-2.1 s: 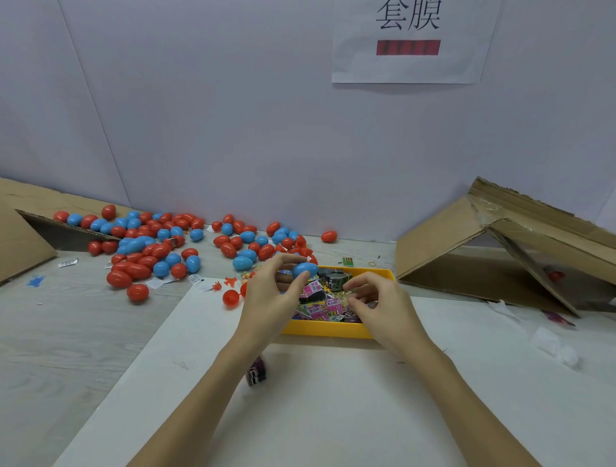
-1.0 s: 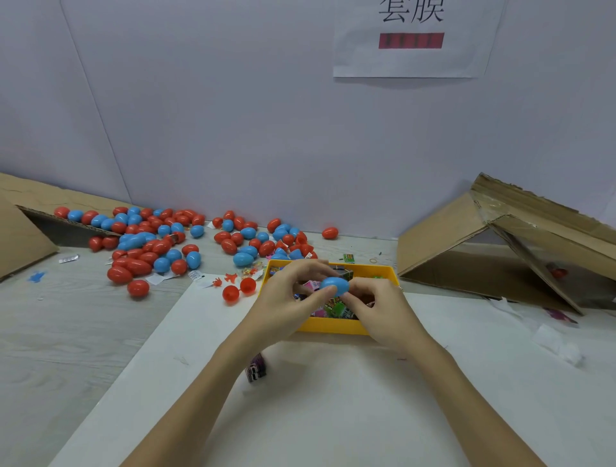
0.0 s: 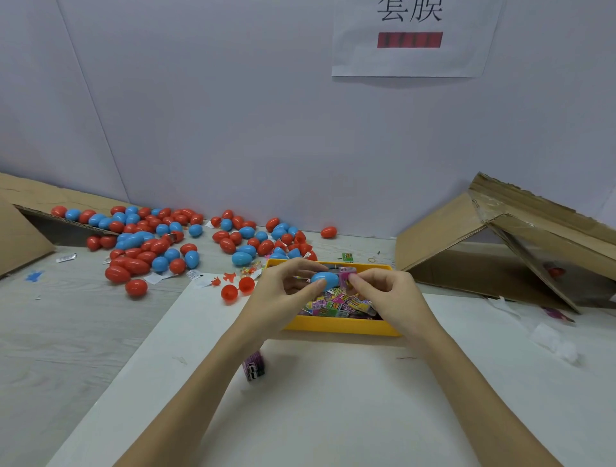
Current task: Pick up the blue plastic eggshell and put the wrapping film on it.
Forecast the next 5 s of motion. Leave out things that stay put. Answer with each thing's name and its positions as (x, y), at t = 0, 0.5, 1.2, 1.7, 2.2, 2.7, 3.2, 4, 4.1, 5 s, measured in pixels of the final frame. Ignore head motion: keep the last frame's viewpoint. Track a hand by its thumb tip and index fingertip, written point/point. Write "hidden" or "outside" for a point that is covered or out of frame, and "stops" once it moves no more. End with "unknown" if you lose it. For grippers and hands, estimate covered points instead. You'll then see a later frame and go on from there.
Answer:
blue plastic eggshell: (324, 280) (323, 282) (320, 273) (325, 273) (325, 272) (325, 273) (324, 269) (331, 266) (331, 265) (336, 275)
pink-purple wrapping film: (346, 279) (340, 280) (338, 277) (336, 270) (337, 269) (339, 269) (340, 267) (339, 278) stops
left hand: (325, 279)/(326, 268) (325, 282)/(326, 265) (324, 277)/(319, 259) (327, 280)/(326, 257) (326, 277)/(327, 253) (326, 278)/(327, 254) (327, 275)/(325, 251) (328, 272)/(331, 240) (331, 272)/(332, 243) (327, 271)/(335, 253)
right hand: (350, 276)/(345, 281) (343, 278)/(335, 279) (339, 276)/(327, 282) (340, 274)/(337, 263) (342, 272)/(337, 262) (337, 275)/(335, 267) (336, 270)/(335, 261) (338, 264)/(315, 275) (338, 263)/(315, 273) (335, 262)/(317, 270)

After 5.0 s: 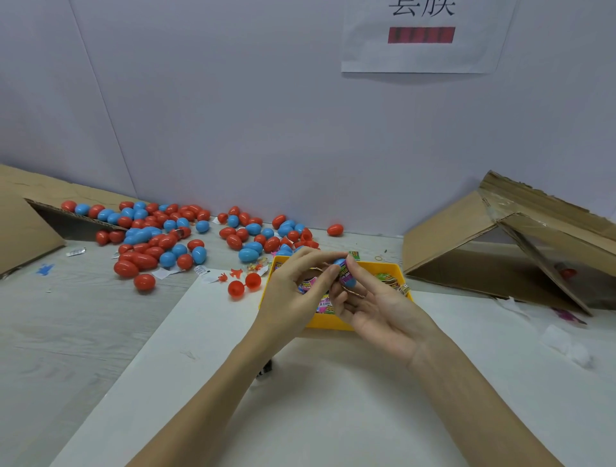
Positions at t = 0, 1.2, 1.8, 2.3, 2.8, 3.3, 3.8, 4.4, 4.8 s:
blue plastic eggshell: (345, 272) (343, 275) (334, 271) (339, 273) (398, 226) (564, 217) hidden hidden hidden
pink-purple wrapping film: (345, 273) (345, 276) (335, 270) (339, 272) (396, 227) (564, 217) hidden hidden hidden
blue plastic eggshell: (248, 255) (248, 255) (248, 255) (248, 255) (248, 255) (248, 255) (256, 248) (302, 251) (322, 276)
left hand: (335, 268)/(343, 250) (339, 288)/(338, 263) (344, 278)/(336, 251) (337, 269)/(337, 253) (332, 269)/(331, 252) (316, 270)/(317, 267) (255, 245)/(253, 235) (298, 247)/(299, 243) (308, 259)/(324, 267)
right hand: (344, 259)/(325, 267) (331, 276)/(344, 260) (347, 264)/(339, 265) (347, 265)/(337, 270) (399, 233)/(380, 227) (412, 236)/(390, 232) (374, 262)/(357, 267) (371, 262)/(353, 268) (328, 281)/(322, 259)

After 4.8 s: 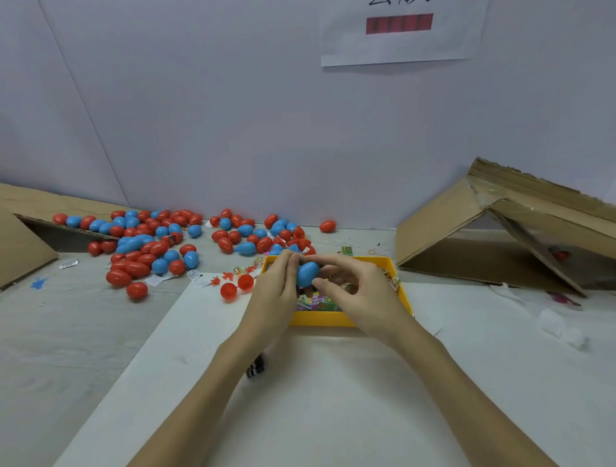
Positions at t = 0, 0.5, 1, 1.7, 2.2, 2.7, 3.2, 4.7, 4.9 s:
blue plastic eggshell: (307, 274) (317, 273) (302, 266) (304, 268) (300, 274) (297, 279) (286, 269) (315, 268) (315, 270)
green wrapping film: hidden hidden hidden (339, 291) (335, 274) (329, 277) (321, 262) (340, 267) (339, 268)
left hand: (295, 257)/(311, 264) (324, 278)/(320, 260) (295, 257)/(306, 266) (298, 261)/(307, 261) (313, 277)/(319, 266) (322, 273)/(322, 271) (309, 257)/(307, 255) (318, 266)/(316, 255) (322, 271)/(317, 256)
right hand: (316, 279)/(309, 256) (331, 266)/(326, 259) (336, 285)/(329, 278) (342, 274)/(338, 282) (342, 262)/(338, 268) (333, 266)/(330, 264) (325, 264)/(326, 262) (347, 258)/(342, 263) (346, 259)/(341, 264)

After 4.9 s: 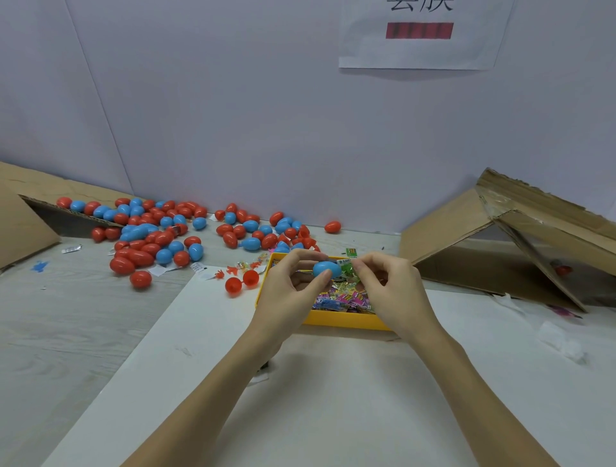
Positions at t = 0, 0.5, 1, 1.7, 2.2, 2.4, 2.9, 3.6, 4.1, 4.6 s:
blue plastic eggshell: (327, 270) (326, 271) (329, 265) (328, 262) (329, 261) (329, 260) (332, 256) (333, 265) stops
green wrapping film: (347, 269) (346, 268) (340, 264) (339, 262) (340, 263) (339, 265) (339, 268) (336, 272) (334, 265) (337, 270)
left hand: (332, 271)/(327, 255) (335, 275)/(327, 255) (332, 269)/(329, 249) (332, 266)/(327, 249) (337, 276)/(327, 238) (332, 274)/(330, 234) (327, 262)/(333, 236) (331, 260)/(334, 249) (327, 261)/(328, 243) (336, 270)/(335, 251)
right hand: (355, 260)/(350, 265) (356, 260)/(351, 268) (343, 263)/(343, 259) (344, 260)/(345, 249) (344, 260)/(338, 255) (341, 259)/(333, 257) (338, 251)/(320, 261) (334, 251)/(310, 268) (338, 260)/(321, 265) (335, 252)/(320, 264)

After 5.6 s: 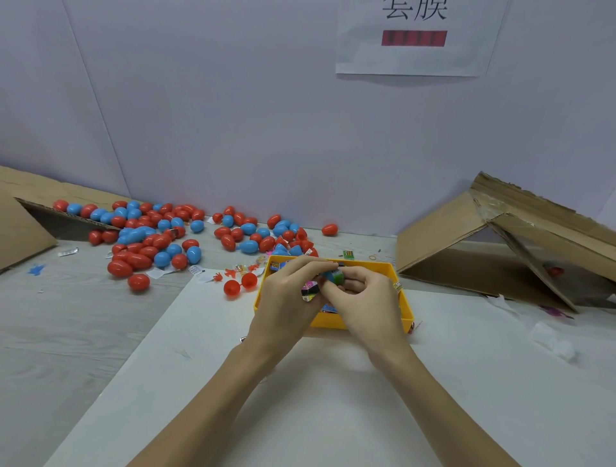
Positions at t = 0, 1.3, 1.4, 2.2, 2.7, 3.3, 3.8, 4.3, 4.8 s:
blue plastic eggshell: (248, 246) (248, 246) (255, 247) (315, 247) (335, 270) (337, 266) (335, 272) (310, 258) (316, 262)
blue wrapping film: hidden hidden hidden hidden hidden hidden hidden (324, 303) (344, 289)
left hand: (328, 291)/(333, 263) (273, 254)/(274, 254) (258, 239)/(261, 247) (318, 244)/(310, 238) (313, 257)/(326, 259) (329, 265)/(332, 253) (333, 265)/(333, 250) (302, 252)/(308, 259) (309, 255)/(311, 253)
right hand: (321, 277)/(329, 266) (364, 264)/(347, 265) (367, 264)/(349, 265) (359, 267)/(345, 264) (349, 270)/(340, 262) (346, 271)/(341, 255) (343, 271)/(341, 266) (326, 292)/(334, 286) (355, 279)/(343, 277)

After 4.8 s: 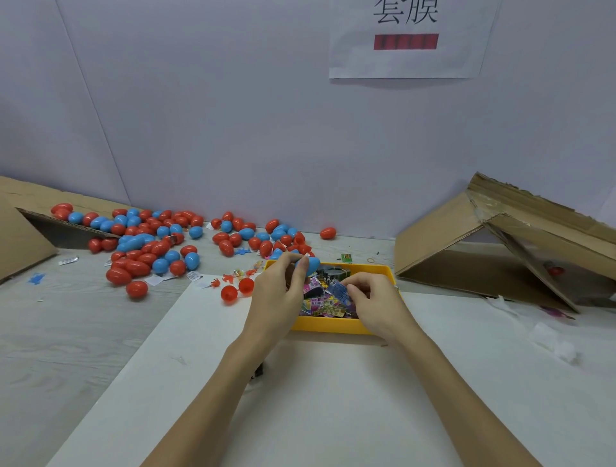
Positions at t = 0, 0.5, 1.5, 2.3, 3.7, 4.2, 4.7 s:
blue plastic eggshell: (311, 266) (313, 273) (292, 280) (311, 276) (325, 274) (327, 273) (331, 263)
blue wrapping film: (341, 293) (340, 279) (328, 275) (344, 278) (338, 269) stops
left hand: (304, 259)/(307, 257) (319, 280)/(318, 261) (317, 267)/(317, 268) (326, 278)/(317, 264) (325, 278)/(320, 248) (329, 277)/(325, 255) (332, 276)/(331, 235)
right hand: (352, 282)/(340, 281) (342, 277)/(341, 275) (335, 278)/(328, 276) (346, 272)/(344, 270) (341, 273)/(340, 261) (339, 274)/(336, 261) (343, 265)/(332, 259)

